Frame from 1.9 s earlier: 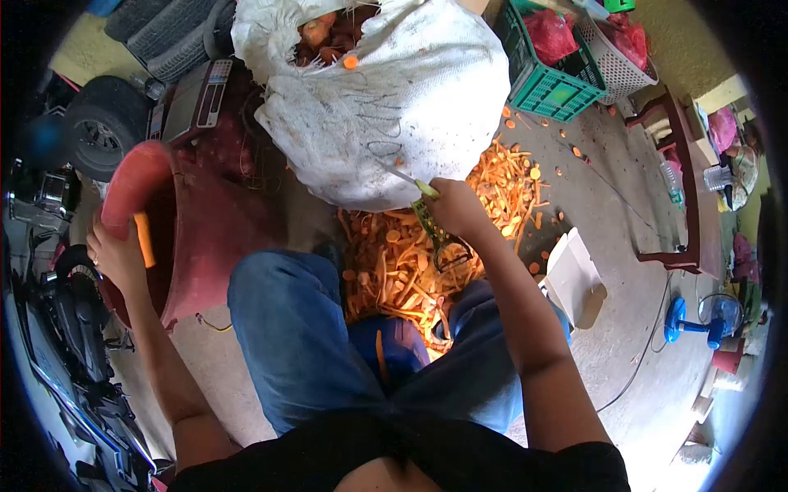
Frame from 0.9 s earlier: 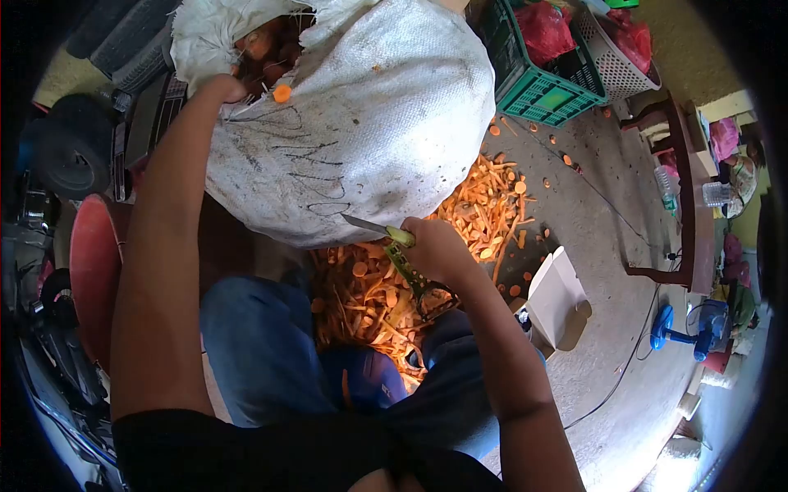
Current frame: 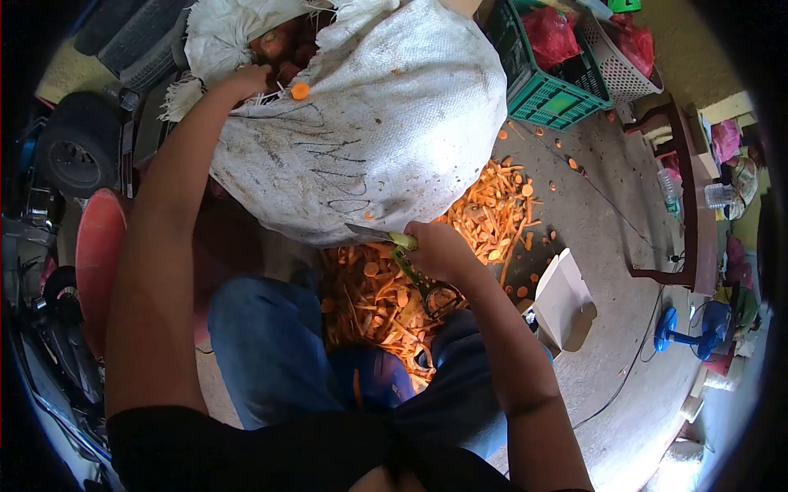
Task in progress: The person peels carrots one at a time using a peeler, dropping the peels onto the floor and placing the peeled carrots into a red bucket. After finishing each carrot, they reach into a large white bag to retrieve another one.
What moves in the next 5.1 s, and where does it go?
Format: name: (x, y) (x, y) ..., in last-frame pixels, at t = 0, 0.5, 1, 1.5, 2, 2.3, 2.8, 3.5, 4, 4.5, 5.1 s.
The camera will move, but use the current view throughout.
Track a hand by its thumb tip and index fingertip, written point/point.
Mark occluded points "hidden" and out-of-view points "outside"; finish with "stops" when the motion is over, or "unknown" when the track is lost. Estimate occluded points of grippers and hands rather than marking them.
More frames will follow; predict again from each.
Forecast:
large carrot: hidden hidden (220, 195) (312, 299) (319, 314) (335, 347) (309, 331) (308, 335) (328, 348) (351, 365) (340, 352)
green grater-style peeler: (422, 280) (426, 277) (411, 283) (426, 254) (331, 312) (343, 299) (310, 327) (311, 321) (442, 236) (437, 235) (379, 274)
green-handled knife: (387, 236) (394, 229) (402, 220) (486, 197) (396, 264) (394, 266) (362, 282) (363, 276) (520, 220) (502, 217) (431, 246)
left hand: (269, 79)/(265, 76) (273, 81)/(266, 78) (172, 198)/(243, 201) (281, 292)/(328, 293) (301, 300)/(333, 297) (320, 318)/(354, 321) (290, 297)/(325, 298) (295, 300)/(330, 300) (307, 329)/(344, 335) (335, 339)/(363, 358) (328, 329)/(353, 334)
right hand: (411, 248)/(413, 239) (419, 246)/(418, 236) (394, 242)/(401, 244) (444, 214)/(433, 207) (344, 278)/(341, 274) (364, 268)/(373, 261) (318, 292)/(325, 287) (319, 289)/(321, 282) (481, 210)/(466, 216) (466, 212)/(467, 213) (406, 240)/(406, 239)

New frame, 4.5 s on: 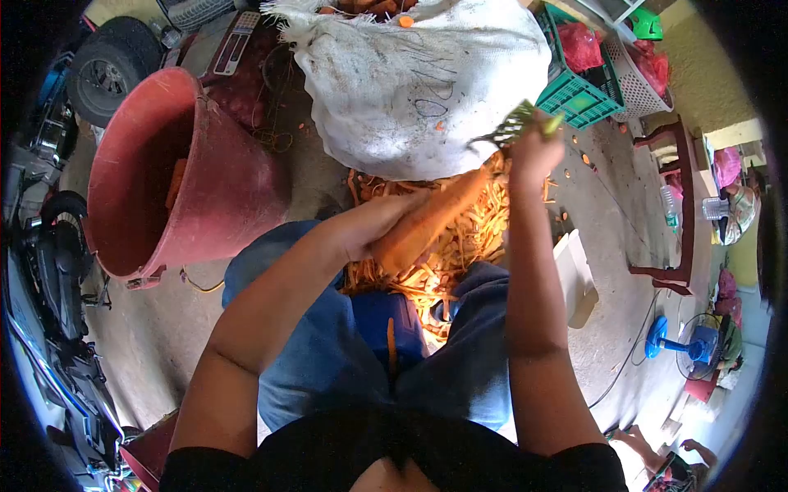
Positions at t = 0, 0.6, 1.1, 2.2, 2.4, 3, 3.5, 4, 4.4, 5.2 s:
large carrot: (431, 221) (418, 211) (405, 215) (427, 208) (409, 201) (427, 194) (415, 186) (403, 172) (407, 174) (416, 190)
green grater-style peeler: (507, 130) (466, 143) (413, 183) (524, 135) (436, 154) (508, 131) (515, 130) (462, 136) (456, 144) (440, 158)
green-handled knife: (557, 121) (512, 122) (461, 140) (583, 126) (495, 122) (564, 113) (582, 125) (527, 113) (520, 119) (495, 130)
left hand: (423, 188)/(443, 217) (418, 179)/(433, 197) (404, 160)/(427, 171) (425, 179)/(439, 202) (414, 159)/(435, 176) (429, 171)/(445, 190) (411, 162)/(434, 180) (396, 149)/(422, 164) (401, 148)/(426, 164) (410, 159)/(437, 167)
right hand: (533, 112)/(530, 119) (497, 112)/(492, 119) (431, 141)/(433, 145) (558, 114)/(548, 121) (470, 124)/(462, 122) (542, 105)/(539, 115) (557, 111)/(545, 113) (496, 102)/(488, 105) (491, 108)/(480, 112) (477, 124)/(469, 131)

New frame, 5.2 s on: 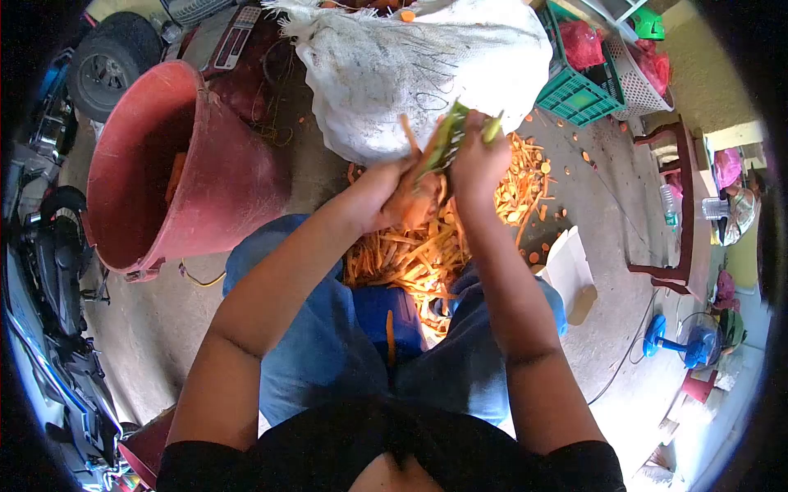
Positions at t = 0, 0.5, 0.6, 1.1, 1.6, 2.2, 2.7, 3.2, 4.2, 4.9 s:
large carrot: (416, 182) (406, 182) (409, 188) (412, 179) (402, 169) (407, 175) (414, 185) (404, 174) (419, 192) (408, 176)
green grater-style peeler: (441, 150) (434, 150) (420, 161) (515, 123) (471, 135) (426, 157) (541, 128) (441, 145) (473, 132) (494, 126)
green-handled knife: (496, 123) (504, 113) (483, 116) (577, 122) (543, 116) (492, 120) (598, 131) (506, 110) (527, 116) (560, 109)
left hand: (410, 151)/(438, 159) (413, 147)/(443, 163) (407, 150)/(433, 163) (416, 158)/(434, 180) (398, 135)/(424, 152) (407, 144)/(434, 158) (418, 158)/(436, 182) (406, 148)/(423, 159) (415, 166)/(432, 184) (408, 154)/(424, 172)
right hand: (478, 117)/(470, 125) (466, 110)/(455, 122) (451, 116)/(444, 127) (551, 110)/(536, 117) (505, 104)/(490, 111) (459, 118)/(451, 123) (569, 114)/(555, 112) (472, 106)/(459, 111) (503, 107)/(497, 116) (529, 98)/(517, 105)

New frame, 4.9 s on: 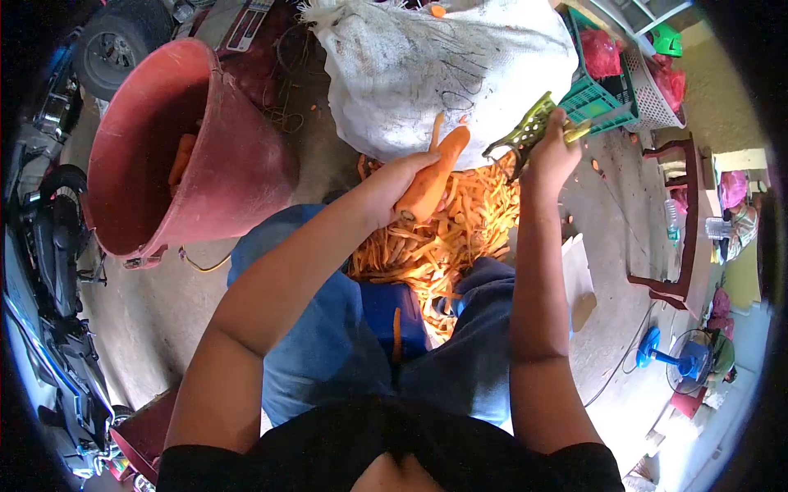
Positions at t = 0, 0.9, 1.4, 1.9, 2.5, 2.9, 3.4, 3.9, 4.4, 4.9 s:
large carrot: (432, 176) (432, 176) (464, 217) (431, 181) (464, 218) (431, 173) (461, 216) (436, 161) stops
green grater-style peeler: (522, 133) (449, 159) (552, 140) (447, 159) (554, 138) (441, 158) (546, 138) (469, 144) (472, 146) (458, 156)
green-handled knife: (589, 124) (504, 127) (605, 143) (498, 123) (606, 144) (500, 122) (597, 137) (533, 112) (537, 116) (522, 123)
left hand: (435, 154)/(448, 173) (428, 143)/(453, 153) (466, 187)/(475, 215) (426, 140)/(452, 158) (463, 189)/(471, 217) (431, 151)/(450, 160) (461, 187)/(470, 212) (431, 134)/(455, 146) (427, 135)/(448, 147) (432, 142)/(458, 152)
right hand: (560, 109)/(546, 114) (482, 120)/(476, 125) (583, 129)/(569, 131) (475, 120)/(469, 127) (585, 128)/(573, 133) (471, 119)/(463, 125) (577, 128)/(571, 135) (502, 107)/(493, 116) (509, 110)/(499, 116) (495, 115)/(484, 123)

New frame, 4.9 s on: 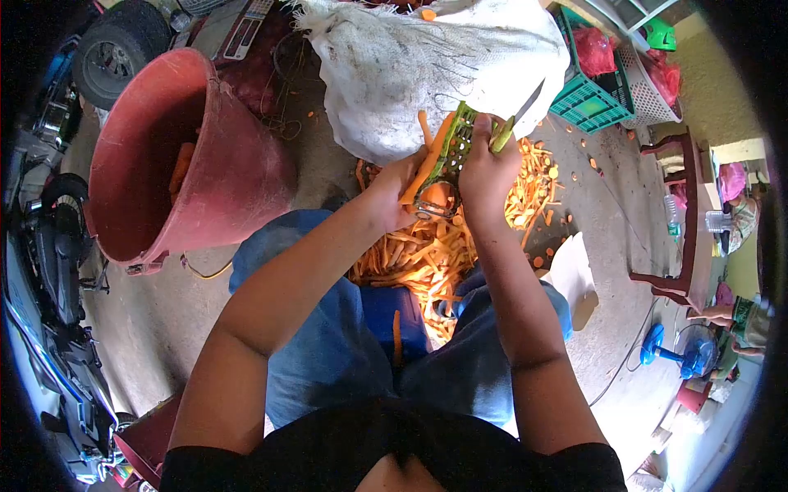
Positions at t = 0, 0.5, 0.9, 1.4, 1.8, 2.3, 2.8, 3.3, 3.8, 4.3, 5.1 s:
large carrot: (430, 166) (445, 204) (410, 174) (396, 159) (412, 137) (435, 148) (484, 143) (473, 136) (445, 125) (431, 125) (431, 130)
green grater-style peeler: (449, 157) (555, 136) (501, 145) (488, 193) (477, 196) (477, 188) (457, 210) (480, 171) (479, 175) (469, 185) (467, 190)
green-handled knife: (512, 122) (615, 137) (550, 118) (479, 140) (461, 143) (478, 134) (463, 117) (514, 112) (495, 123) (470, 134) (462, 139)
left hand: (425, 145)/(451, 153) (451, 187)/(460, 197) (420, 191)/(411, 156) (408, 162)/(387, 134) (418, 155)/(409, 136) (438, 165)/(443, 140) (493, 165)/(494, 141) (448, 146)/(450, 128) (445, 150)/(440, 130) (432, 149)/(427, 128) (424, 160)/(427, 136)
right hand: (484, 115)/(475, 124) (589, 123)/(573, 126) (526, 112)/(519, 122) (482, 156)/(489, 159) (471, 162)/(479, 164) (472, 149)/(475, 157) (444, 150)/(438, 132) (483, 129)/(473, 127) (480, 134)/(479, 143) (464, 148)/(469, 152) (462, 156)/(466, 156)

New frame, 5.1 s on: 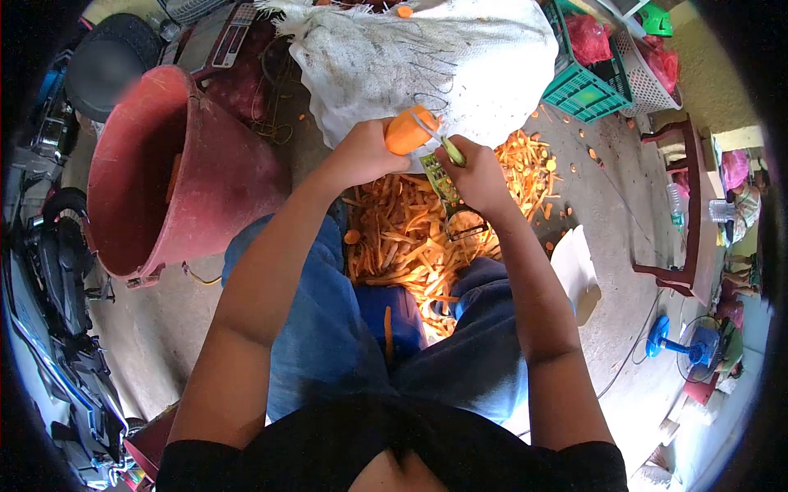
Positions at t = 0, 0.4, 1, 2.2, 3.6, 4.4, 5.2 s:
large carrot: (408, 132) (416, 155) (375, 160) hidden hidden hidden (169, 191)
large carrot: hidden hidden hidden hidden outside (404, 136) (384, 176)
green grater-style peeler: (448, 192) (453, 200) (431, 203) (464, 195) (477, 161) (479, 144) (415, 150)
green-handled knife: (441, 139) (451, 151) (421, 153) (436, 140) (473, 113) (520, 92) (483, 100)
left hand: (402, 164)/(405, 138) (411, 189)/(422, 160) (378, 184)/(384, 153) (361, 4)/outside outside (382, 122)/(423, 142) (373, 150)/(407, 154)
right hand: (441, 157)/(447, 156) (447, 163)/(448, 158) (430, 172)/(434, 170) (461, 161)/(462, 156) (474, 129)/(477, 128) (491, 102)/(484, 107) (442, 102)/(431, 112)

